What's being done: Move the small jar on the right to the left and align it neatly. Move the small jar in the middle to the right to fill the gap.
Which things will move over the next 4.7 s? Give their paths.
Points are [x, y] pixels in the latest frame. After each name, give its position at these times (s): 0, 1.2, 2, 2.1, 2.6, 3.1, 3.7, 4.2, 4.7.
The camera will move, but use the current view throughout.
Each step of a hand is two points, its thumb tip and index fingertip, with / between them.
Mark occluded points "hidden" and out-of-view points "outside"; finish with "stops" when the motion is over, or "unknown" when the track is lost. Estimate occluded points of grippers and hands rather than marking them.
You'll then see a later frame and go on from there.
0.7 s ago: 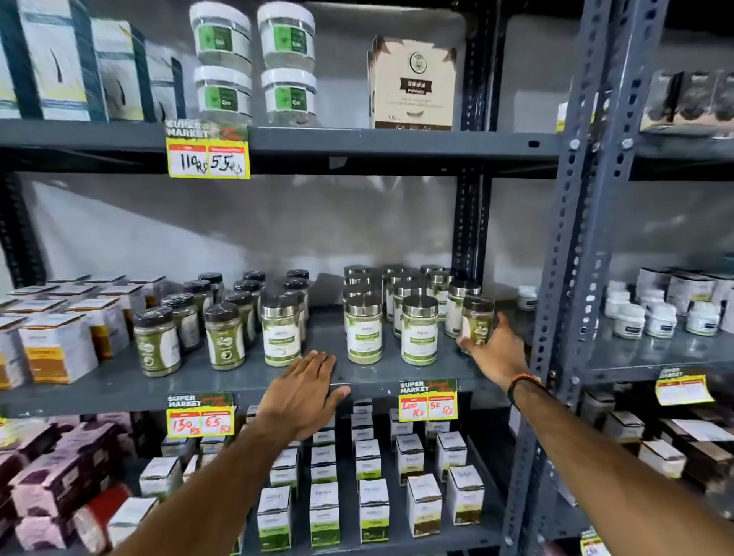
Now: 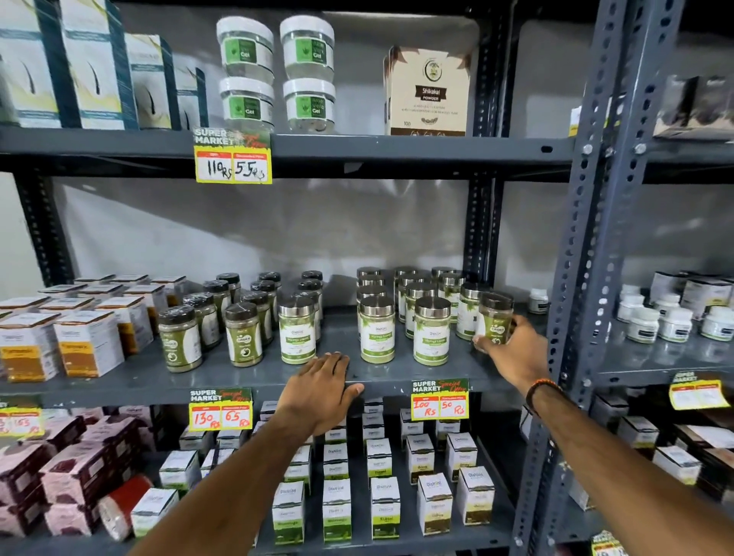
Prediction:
small dark-lidded jar with olive green label: [494, 320] [256, 344] stops
silver-lidded jar with white and green label: [297, 330] [297, 330] [297, 330] [297, 330] [300, 326] [360, 302] [499, 319] [487, 334] [487, 327]
left hand: [360, 380]/[344, 352] [150, 383]/[127, 354] [161, 386]/[149, 369] [162, 385]/[148, 368] [161, 385]/[148, 365] [213, 324]/[192, 300] [365, 361]/[343, 334] [363, 373]/[341, 353] [361, 373]/[340, 353]
right hand: [475, 341]/[501, 322] [232, 372]/[259, 348] [287, 336]/[310, 323] [292, 341]/[319, 314] [290, 354]/[310, 329] [347, 330]/[370, 303] [487, 344]/[508, 321] [475, 356]/[497, 334] [466, 356]/[487, 342]

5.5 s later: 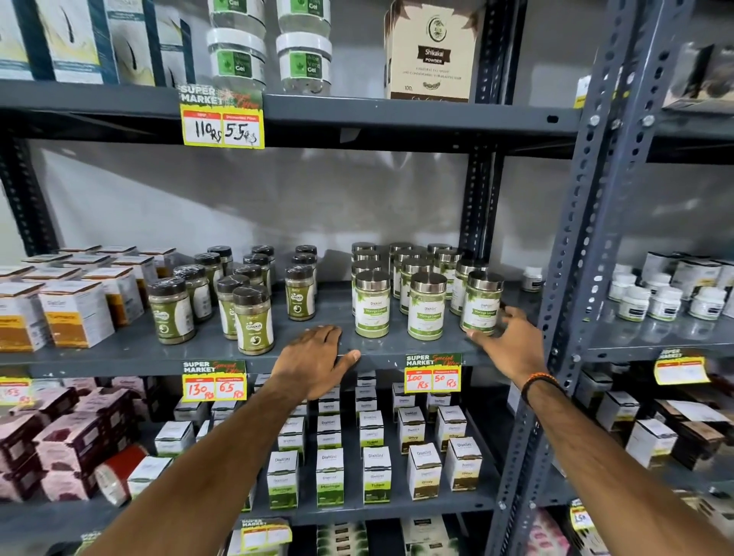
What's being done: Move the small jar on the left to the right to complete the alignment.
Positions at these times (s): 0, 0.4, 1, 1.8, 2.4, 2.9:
small dark-lidded jar with olive green label: [252, 320] [252, 320] [251, 318] [293, 307] stops
left hand: [357, 351]/[337, 326] [333, 328]/[317, 290] [158, 342]/[135, 315] [161, 352]/[144, 339] stops
right hand: [466, 335]/[501, 313] [410, 319]/[432, 298] [226, 342]/[275, 304] [273, 330]/[304, 305] [276, 336]/[301, 316] [278, 335]/[300, 318]

